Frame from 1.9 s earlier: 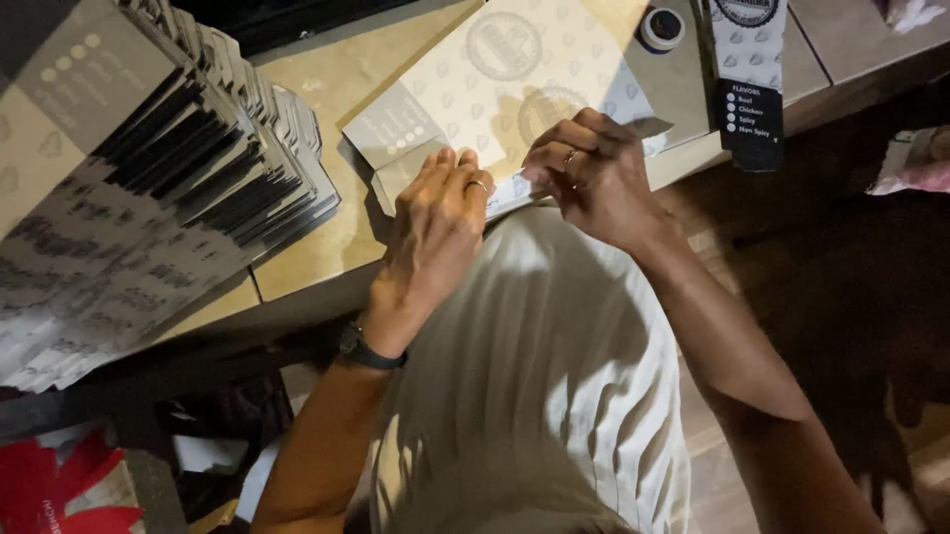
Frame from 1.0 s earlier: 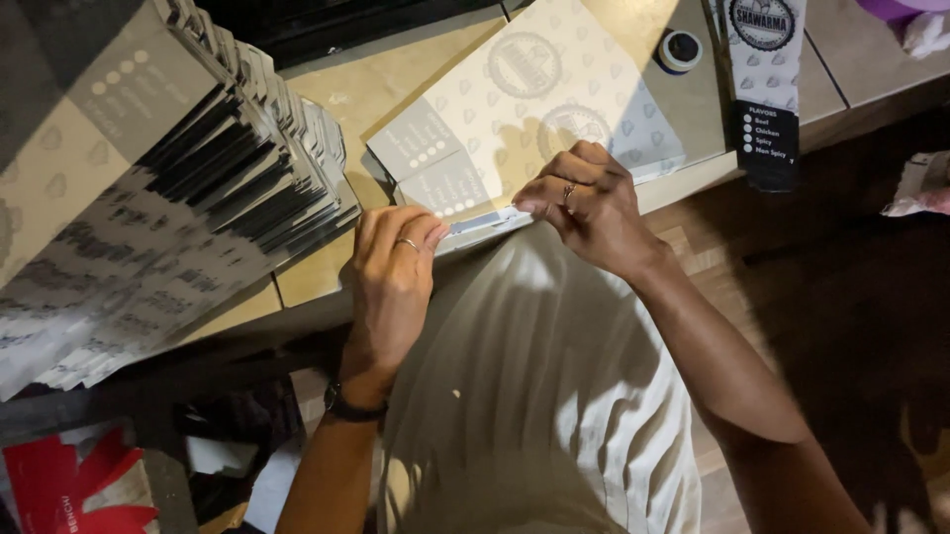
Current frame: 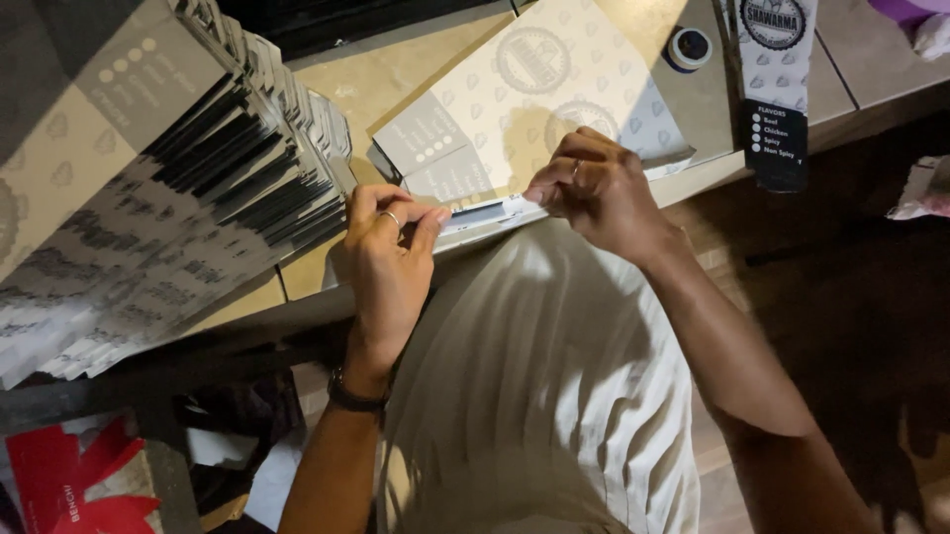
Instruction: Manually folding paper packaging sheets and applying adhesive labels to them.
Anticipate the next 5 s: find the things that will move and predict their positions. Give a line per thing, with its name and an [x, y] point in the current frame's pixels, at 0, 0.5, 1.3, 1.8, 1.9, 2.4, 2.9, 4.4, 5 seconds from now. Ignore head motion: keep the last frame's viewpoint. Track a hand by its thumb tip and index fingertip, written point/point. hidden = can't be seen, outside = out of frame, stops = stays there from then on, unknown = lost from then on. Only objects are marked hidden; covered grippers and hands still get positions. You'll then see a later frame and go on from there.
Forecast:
left hand: [447, 209]/[431, 217] [440, 209]/[423, 224] [478, 233]/[481, 209] [510, 241]/[520, 189] [513, 247]/[527, 191] [477, 229]/[550, 174] [461, 224]/[570, 169] [484, 221]/[557, 172] [472, 225]/[559, 168]
right hand: [529, 188]/[539, 198] [524, 194]/[527, 182] [529, 194]/[536, 181] [585, 179]/[590, 172] [585, 181]/[587, 169] [596, 176]/[620, 167] [615, 170]/[621, 157] [681, 57]/[688, 62] [711, 137]/[709, 136]

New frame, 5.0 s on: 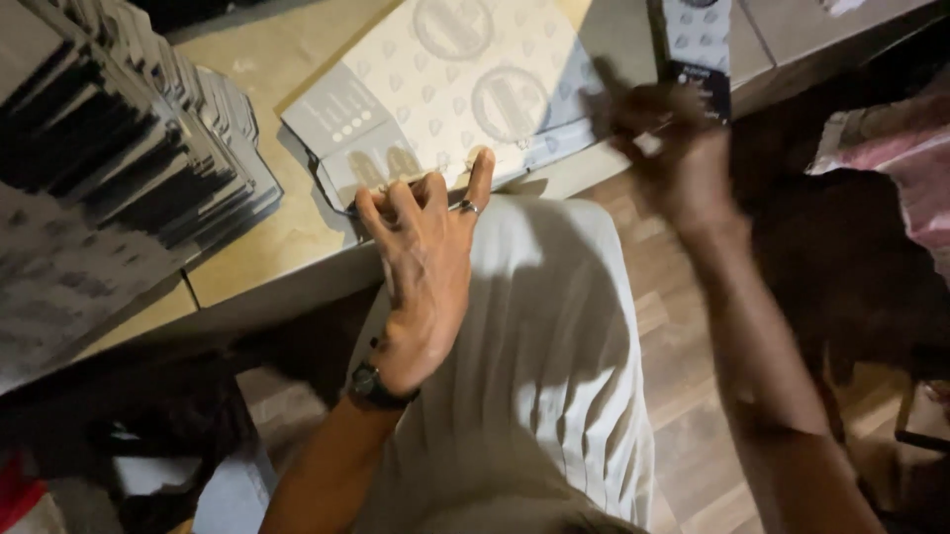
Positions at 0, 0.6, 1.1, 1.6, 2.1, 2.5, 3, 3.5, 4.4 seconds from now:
small round white jar with dark top: hidden [539, 151] [514, 154] [560, 137] [604, 121] [608, 122] [561, 140] [510, 159] [486, 170]
left hand: [405, 209]/[489, 143] [400, 215]/[488, 140] [427, 200]/[483, 146] [426, 203]/[489, 143] [442, 214]/[489, 152] [429, 210]/[484, 149] [431, 202]/[481, 147] [418, 203]/[480, 147] [456, 212]/[430, 168]
right hand: [640, 103]/[638, 102] [552, 153]/[546, 137] [524, 161]/[519, 132] [562, 154]/[566, 117] [594, 134]/[598, 109] [599, 131]/[606, 100] [566, 144]/[571, 116] [500, 177]/[500, 145] [482, 192]/[476, 156]

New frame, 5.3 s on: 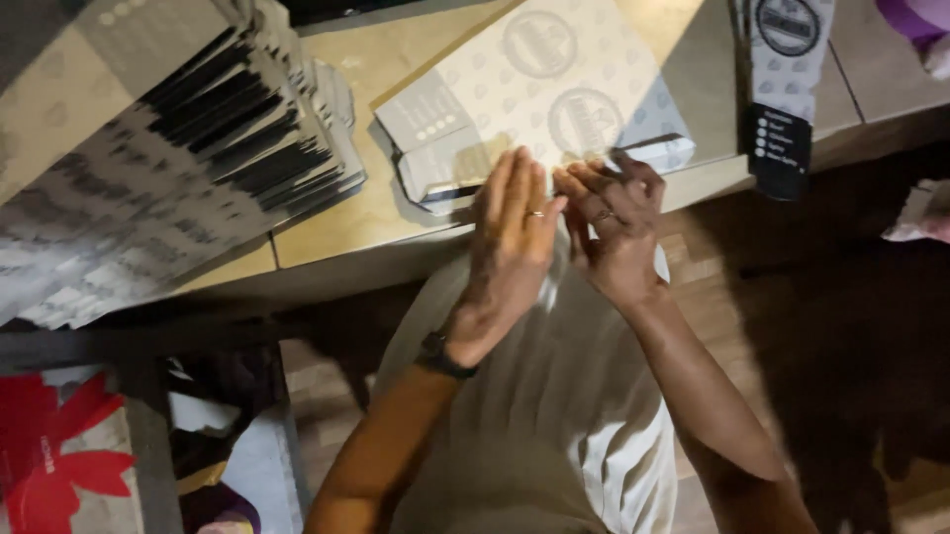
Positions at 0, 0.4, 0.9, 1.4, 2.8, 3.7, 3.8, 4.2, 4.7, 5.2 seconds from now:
printed shawarma packaging sheet: [537, 98] [533, 99] [532, 103] [540, 97] [548, 97] [570, 23] [546, 66] [546, 85] [545, 99] [543, 94]
left hand: [565, 201]/[543, 166] [426, 191]/[414, 175] [428, 197]/[416, 185] [443, 192]/[439, 183] [446, 172]/[443, 178] [517, 218]/[509, 196] [509, 199]/[512, 172] [534, 201]/[515, 149] [543, 207]/[514, 153] [543, 204]/[515, 155]
right hand: [558, 198]/[555, 175] [562, 187]/[553, 174] [560, 190]/[552, 176] [560, 195]/[557, 176] [551, 179]/[562, 172] [586, 97]/[589, 107] [537, 150]/[553, 155] [548, 144]/[552, 157] [545, 10]/[541, 20] [545, 12]/[537, 11]

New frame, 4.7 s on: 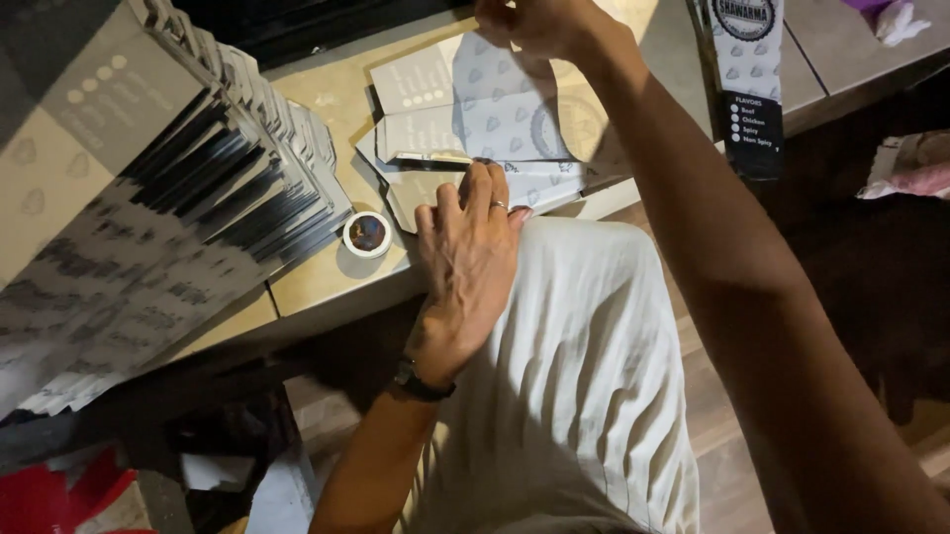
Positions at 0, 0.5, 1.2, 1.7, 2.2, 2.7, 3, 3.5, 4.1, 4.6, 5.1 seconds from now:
printed shawarma packaging sheet: [512, 104] [510, 100] [526, 118] [525, 119] [523, 118] [522, 114] [521, 112] [519, 114] [518, 114] stops
left hand: [525, 210]/[490, 162] [525, 208]/[490, 163] [481, 183]/[481, 162] [461, 167]/[467, 150] [467, 160]/[471, 145] [463, 159]/[476, 143] [458, 156]/[475, 141] [463, 154]/[480, 144] [479, 137]/[493, 146] [490, 155]/[490, 155] [495, 167]/[506, 159]
right hand: [499, 16]/[497, 27] [500, 20]/[492, 19] [504, 152]/[501, 157] [554, 162]/[550, 161] [625, 145]/[615, 142] [619, 147]/[611, 134] [610, 148]/[607, 141] [605, 144]/[604, 130] [591, 131]/[600, 96] [617, 150]/[616, 136] [620, 145]/[613, 133]

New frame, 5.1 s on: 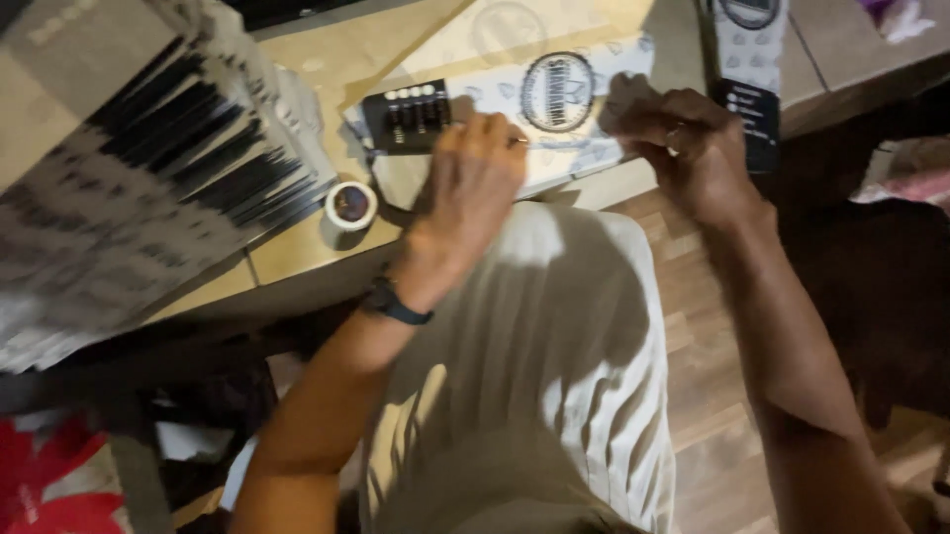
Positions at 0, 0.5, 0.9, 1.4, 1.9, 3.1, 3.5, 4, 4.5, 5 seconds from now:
small round white jar with dark top: [350, 205] [350, 205] [350, 205] [461, 85] [552, 66] [479, 81] [420, 102] [623, 34] [626, 120] [653, 92]
left hand: [491, 153]/[503, 146] [560, 184]/[523, 122] [465, 152]/[447, 116] [512, 167]/[526, 143] [497, 162]/[527, 137] [517, 171]/[530, 156] [502, 175]/[524, 149] [491, 156]/[525, 127] [515, 171]/[529, 125] [507, 150]/[520, 147]
right hand: [620, 138]/[613, 125] [636, 139]/[615, 129] [405, 181]/[385, 187] [445, 101]/[439, 93] [531, 78]/[532, 65] [473, 100]/[462, 78] [417, 124]/[413, 104] [618, 52]/[616, 25] [616, 141]/[617, 107] [673, 78]/[669, 63]

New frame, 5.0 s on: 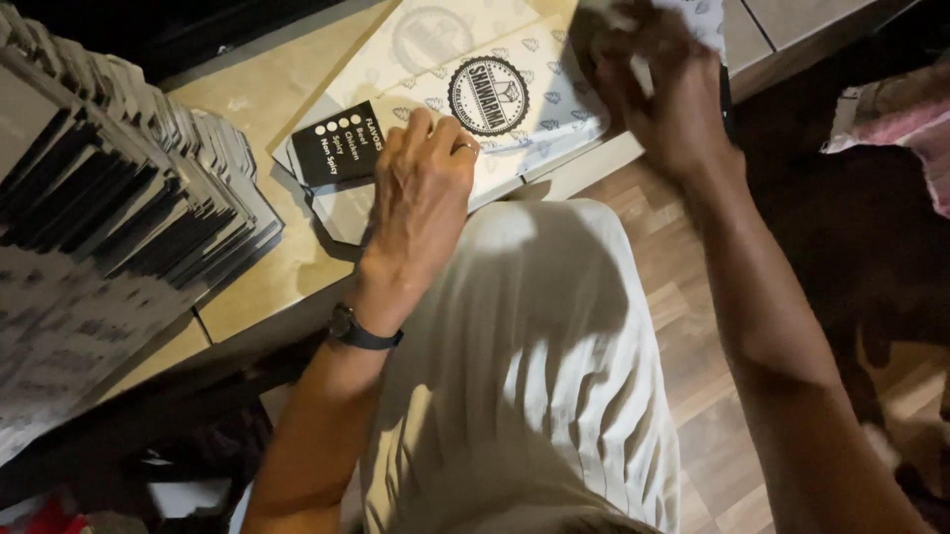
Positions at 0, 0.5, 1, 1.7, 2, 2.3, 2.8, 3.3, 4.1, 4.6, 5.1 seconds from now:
small round white jar with dark top: [588, 78] [613, 43] [613, 43] [627, 41] [420, 76] [458, 60] [499, 40] [564, 26] [577, 29] [299, 128] [488, 69]
left hand: [449, 158]/[462, 153] [458, 154]/[471, 137] [456, 152]/[477, 133] [518, 185]/[488, 127] [519, 186]/[489, 138] [515, 192]/[485, 147] [519, 182]/[496, 140] [516, 181]/[498, 137] [505, 181]/[495, 136] [486, 192]/[494, 167] [490, 195]/[487, 160]
right hand: [606, 59]/[600, 45] [582, 123]/[572, 110] [577, 120]/[568, 114] [602, 46]/[609, 44] [416, 99]/[410, 72] [463, 84]/[446, 66] [499, 60]/[485, 43] [549, 50]/[546, 27] [569, 51]/[568, 24] [311, 163]/[301, 141] [499, 85]/[487, 57]

